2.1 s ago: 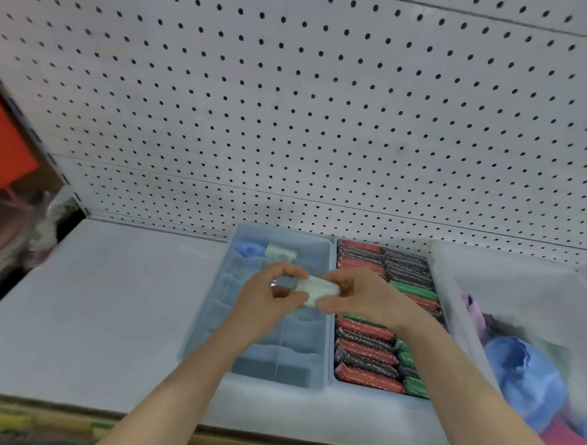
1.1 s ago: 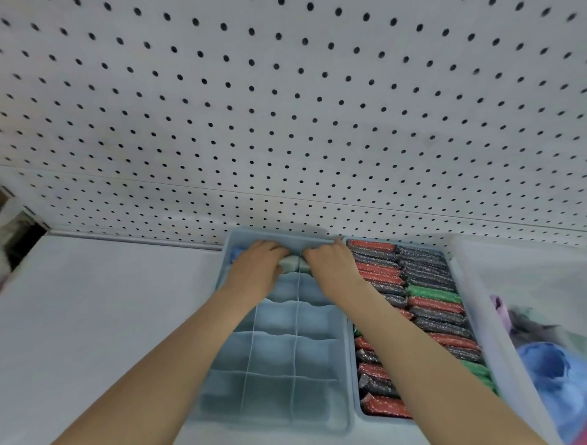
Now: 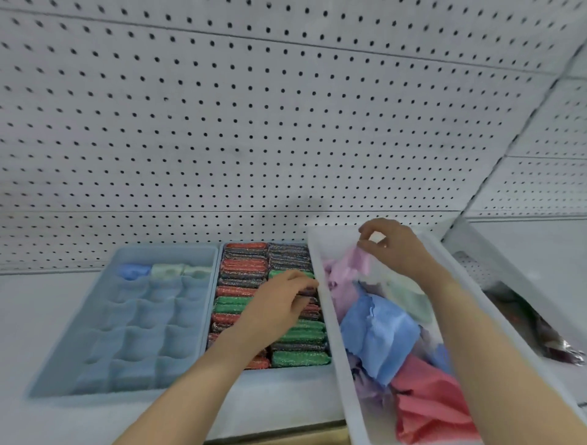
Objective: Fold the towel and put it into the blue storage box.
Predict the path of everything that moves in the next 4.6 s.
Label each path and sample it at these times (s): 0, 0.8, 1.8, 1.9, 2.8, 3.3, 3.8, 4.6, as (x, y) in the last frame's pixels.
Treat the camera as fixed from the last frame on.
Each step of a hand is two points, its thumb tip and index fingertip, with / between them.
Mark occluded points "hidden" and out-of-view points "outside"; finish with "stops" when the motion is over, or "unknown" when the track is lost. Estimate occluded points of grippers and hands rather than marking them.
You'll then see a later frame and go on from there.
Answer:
pink towel: (347, 275) (231, 231) (167, 271) (167, 278) (176, 250) (182, 251) (175, 272) (147, 280)
left hand: (308, 296)/(320, 280) (247, 208)/(240, 208) (172, 233)/(182, 233) (172, 232)/(181, 226) (164, 228)/(188, 233) (168, 235)/(170, 226) (169, 247)/(188, 250) (134, 275)/(144, 265)
right hand: (362, 243)/(364, 244) (243, 228)/(240, 198) (181, 318)/(167, 313) (180, 329)/(170, 326) (181, 219)/(193, 190) (190, 235)/(188, 221) (204, 250)/(189, 262) (185, 275)/(145, 272)

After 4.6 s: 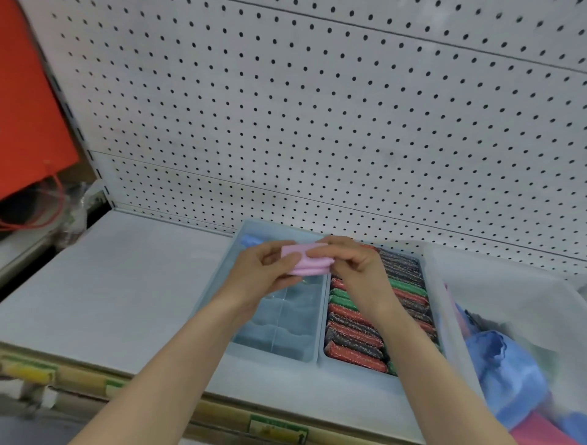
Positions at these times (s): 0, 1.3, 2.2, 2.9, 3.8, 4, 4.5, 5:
pink towel: (307, 260) (245, 260) stops
blue towel: (505, 376) (505, 376) (505, 376) outside outside (512, 234) (490, 221) (450, 238)
left hand: (295, 252)/(297, 245) (218, 263)/(224, 249) (341, 279)/(351, 267) (531, 278)/(489, 279) (472, 144)/(475, 145) (432, 151)/(431, 149) (451, 141)/(459, 136) (436, 161)/(444, 144)
right hand: (331, 264)/(310, 253) (253, 257)/(254, 260) (494, 323)/(497, 314) (573, 279)/(544, 280) (549, 164)/(548, 170) (488, 173)/(491, 171) (466, 138)/(477, 132) (430, 181)/(428, 154)

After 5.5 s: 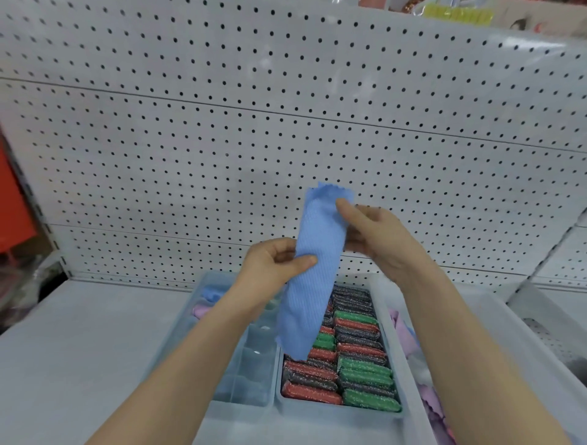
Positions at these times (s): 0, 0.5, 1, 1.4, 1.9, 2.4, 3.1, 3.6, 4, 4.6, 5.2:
blue towel: (314, 269) (313, 307) (309, 281) (316, 271) (309, 272) (319, 277) (301, 290) (304, 277) (306, 275) (310, 279) (304, 284)
left hand: (312, 260)/(313, 251) (305, 284)/(305, 273) (293, 248)/(298, 243) (287, 232)/(310, 253) (307, 259)/(297, 247) (304, 255)/(308, 252) (296, 239)/(302, 253) (307, 226)/(320, 233) (305, 258)/(309, 244) (288, 277)/(297, 267) (287, 257)/(299, 246)
right hand: (336, 208)/(325, 220) (322, 277)/(318, 265) (334, 251)/(317, 262) (337, 250)/(323, 255) (325, 265)/(315, 254) (326, 247)/(320, 255) (332, 240)/(331, 236) (319, 227)/(319, 223) (320, 220)/(321, 211) (319, 275)/(306, 272) (324, 252)/(312, 233)

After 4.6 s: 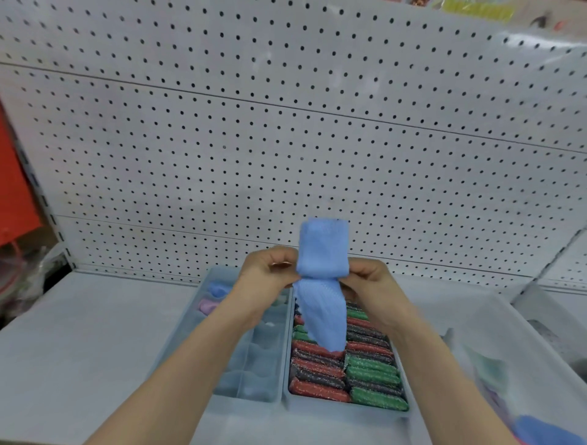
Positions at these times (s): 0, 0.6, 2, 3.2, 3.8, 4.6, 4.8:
blue towel: (323, 277) (317, 282) (291, 250) (249, 297) (239, 307) (248, 312) (248, 312)
left hand: (299, 274)/(309, 264) (299, 254)/(312, 243) (308, 259)/(311, 253) (240, 298)/(242, 285) (196, 322)/(211, 295) (241, 323)/(247, 306) (333, 338)/(340, 320)
right hand: (331, 273)/(318, 270) (337, 250)/(326, 230) (307, 259)/(315, 269) (257, 299)/(256, 289) (248, 308)/(244, 302) (321, 306)/(318, 295) (444, 339)/(428, 322)

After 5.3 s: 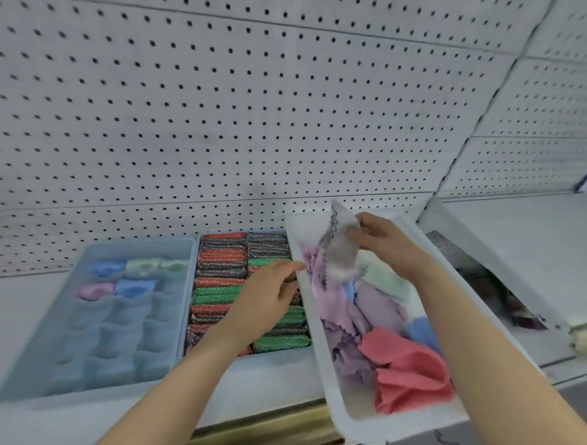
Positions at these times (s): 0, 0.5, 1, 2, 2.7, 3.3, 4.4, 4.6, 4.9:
gray towel: (340, 243) (270, 233) (177, 254) (131, 260) (114, 241) (148, 228) (112, 259) (121, 239) (126, 236)
left hand: (297, 281)/(307, 263) (265, 196)/(260, 194) (199, 189)/(199, 186) (121, 161)/(105, 164) (135, 175)/(120, 147) (157, 236)/(164, 221) (102, 208)/(87, 210) (103, 212)/(80, 209) (96, 200)/(91, 190)
right hand: (349, 234)/(350, 240) (297, 167)/(270, 180) (233, 154)/(222, 170) (158, 153)/(183, 177) (133, 157)/(145, 151) (160, 132)/(159, 155) (148, 213)/(116, 188) (156, 201)/(129, 202) (163, 195)/(139, 198)

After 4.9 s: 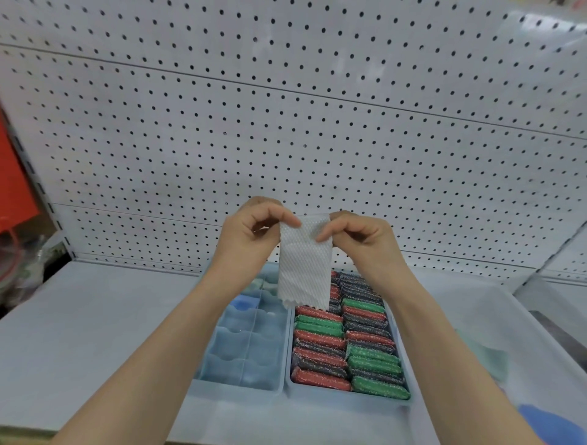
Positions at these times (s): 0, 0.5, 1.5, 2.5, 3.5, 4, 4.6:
gray towel: (305, 261) (317, 281) (311, 272) (300, 296) (309, 255) (282, 254) (290, 254)
left hand: (283, 229)/(296, 223) (306, 255)/(304, 244) (299, 229)/(314, 233) (295, 262)/(295, 245) (289, 226)/(301, 237) (280, 243)/(286, 240) (285, 252)/(294, 256)
right hand: (326, 234)/(316, 234) (315, 241)/(322, 254) (324, 225)/(326, 222) (309, 271)/(305, 269) (328, 226)/(310, 229) (306, 272)/(294, 251) (302, 259)/(318, 261)

